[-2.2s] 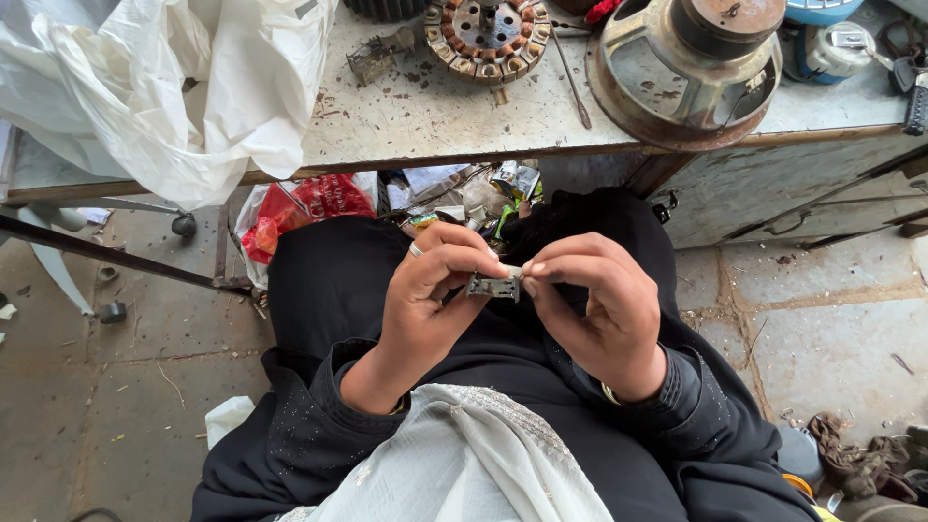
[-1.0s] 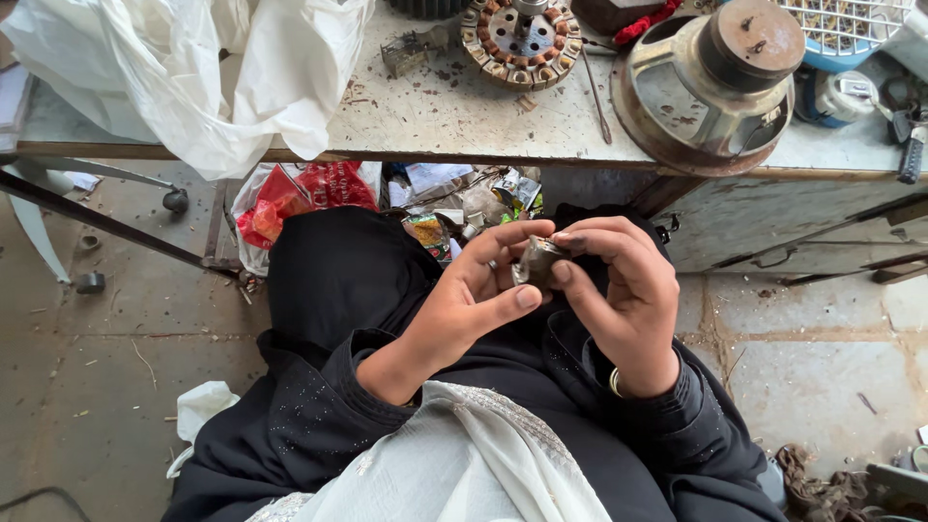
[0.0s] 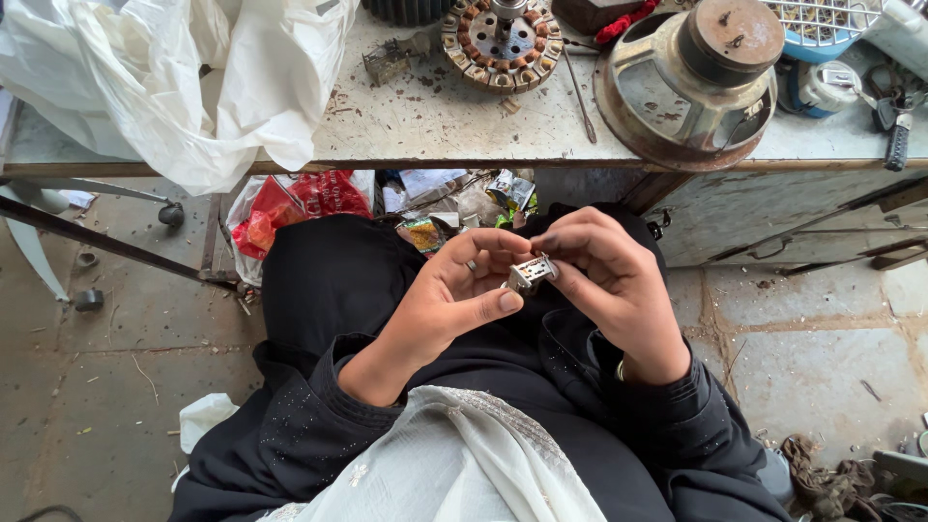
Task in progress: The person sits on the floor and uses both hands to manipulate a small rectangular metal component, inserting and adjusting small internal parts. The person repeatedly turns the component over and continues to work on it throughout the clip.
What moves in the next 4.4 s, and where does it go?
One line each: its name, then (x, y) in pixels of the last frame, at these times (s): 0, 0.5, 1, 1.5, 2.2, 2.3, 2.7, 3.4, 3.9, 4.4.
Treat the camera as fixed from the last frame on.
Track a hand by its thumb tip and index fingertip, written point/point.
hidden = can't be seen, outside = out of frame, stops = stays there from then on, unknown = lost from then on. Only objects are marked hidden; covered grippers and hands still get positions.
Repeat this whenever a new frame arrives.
small rectangular metal component: (531, 274) (528, 273) (531, 277) (510, 257) (515, 265) (512, 261) (514, 262) (499, 256) (499, 248) (504, 248)
left hand: (515, 300)/(525, 247) (522, 303)/(526, 252) (525, 302)/(538, 254) (505, 277)/(498, 242) (506, 281)/(497, 268) (504, 278)/(495, 264) (507, 276)/(501, 264) (486, 264)/(481, 263) (488, 277)/(481, 259) (491, 267)/(486, 257)
right hand: (551, 269)/(546, 251) (562, 264)/(565, 252) (553, 263)/(558, 241) (525, 273)/(516, 271) (529, 275)/(520, 270) (524, 277)/(518, 270) (525, 278)/(522, 268) (506, 284)/(507, 273) (501, 280)/(510, 272) (505, 275)/(512, 265)

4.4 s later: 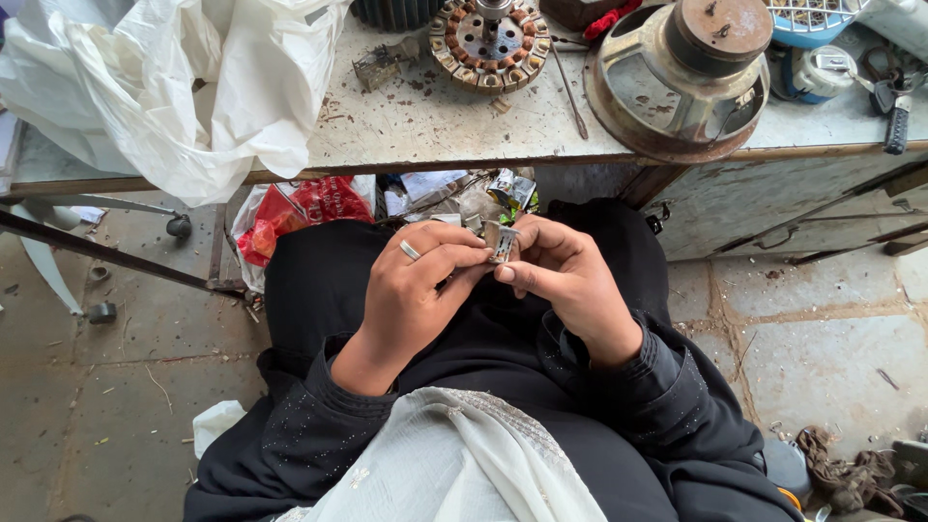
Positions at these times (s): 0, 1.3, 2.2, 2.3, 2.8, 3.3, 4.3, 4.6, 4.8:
small rectangular metal component: (499, 244) (491, 244) (492, 249) (492, 251) (494, 255) stops
left hand: (486, 263)/(481, 253) (476, 249)/(471, 237) (497, 285)/(490, 237) (499, 285)/(487, 228) (493, 266)/(498, 231) (493, 272)/(502, 227) (500, 279)/(495, 235) stops
right hand: (502, 270)/(508, 260) (494, 273)/(496, 247) (508, 271)/(510, 262) (508, 274)/(510, 266) (508, 256)/(510, 250) (513, 265)/(513, 259) (521, 267)/(522, 254) (529, 262)/(523, 253) (522, 270)/(514, 266)

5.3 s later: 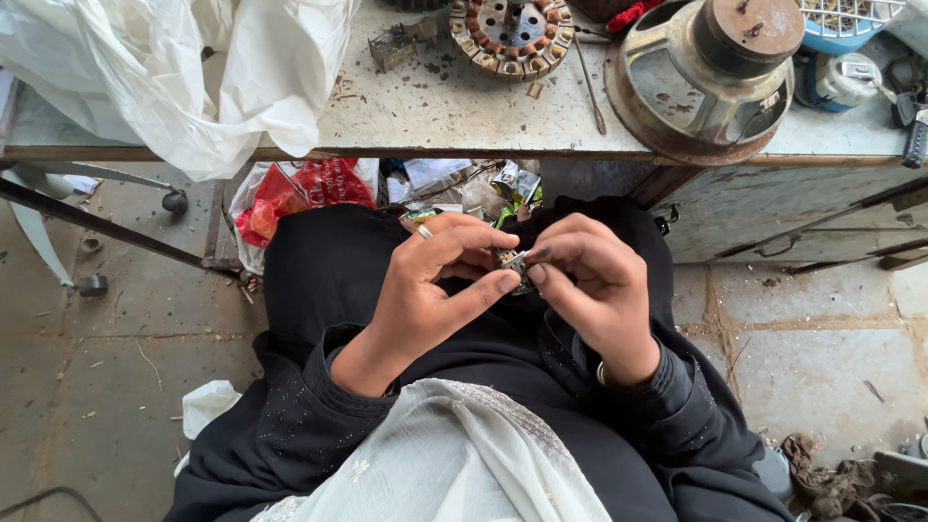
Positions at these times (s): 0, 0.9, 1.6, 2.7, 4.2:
small rectangular metal component: (513, 265) (517, 270) (491, 262) (508, 260) (501, 242)
left hand: (511, 278)/(511, 240) (517, 281)/(516, 246) (489, 267)/(491, 235) (484, 249)/(488, 229) (477, 218)/(521, 214)
right hand: (537, 267)/(536, 258) (544, 274)/(542, 262) (549, 251)/(549, 250) (518, 279)/(521, 268) (526, 247)/(524, 230)

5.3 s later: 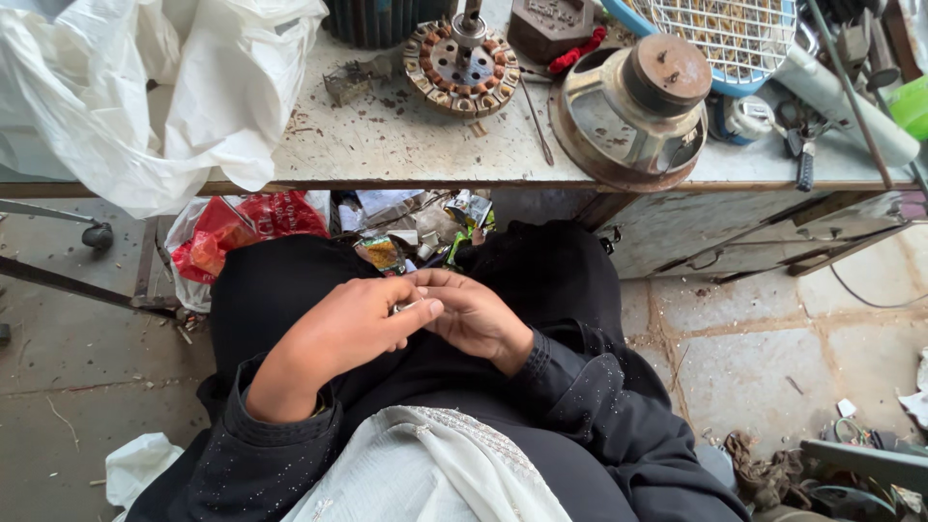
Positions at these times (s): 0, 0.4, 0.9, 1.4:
small rectangular metal component: (402, 306) (394, 269) (400, 259) (441, 264)
left hand: (436, 307)/(418, 321) (426, 273)/(427, 272) (418, 272)/(429, 251) (422, 253)/(447, 232)
right hand: (420, 283)/(397, 281) (709, 126)/(704, 95) (781, 79)/(798, 50) (464, 291)/(460, 273)

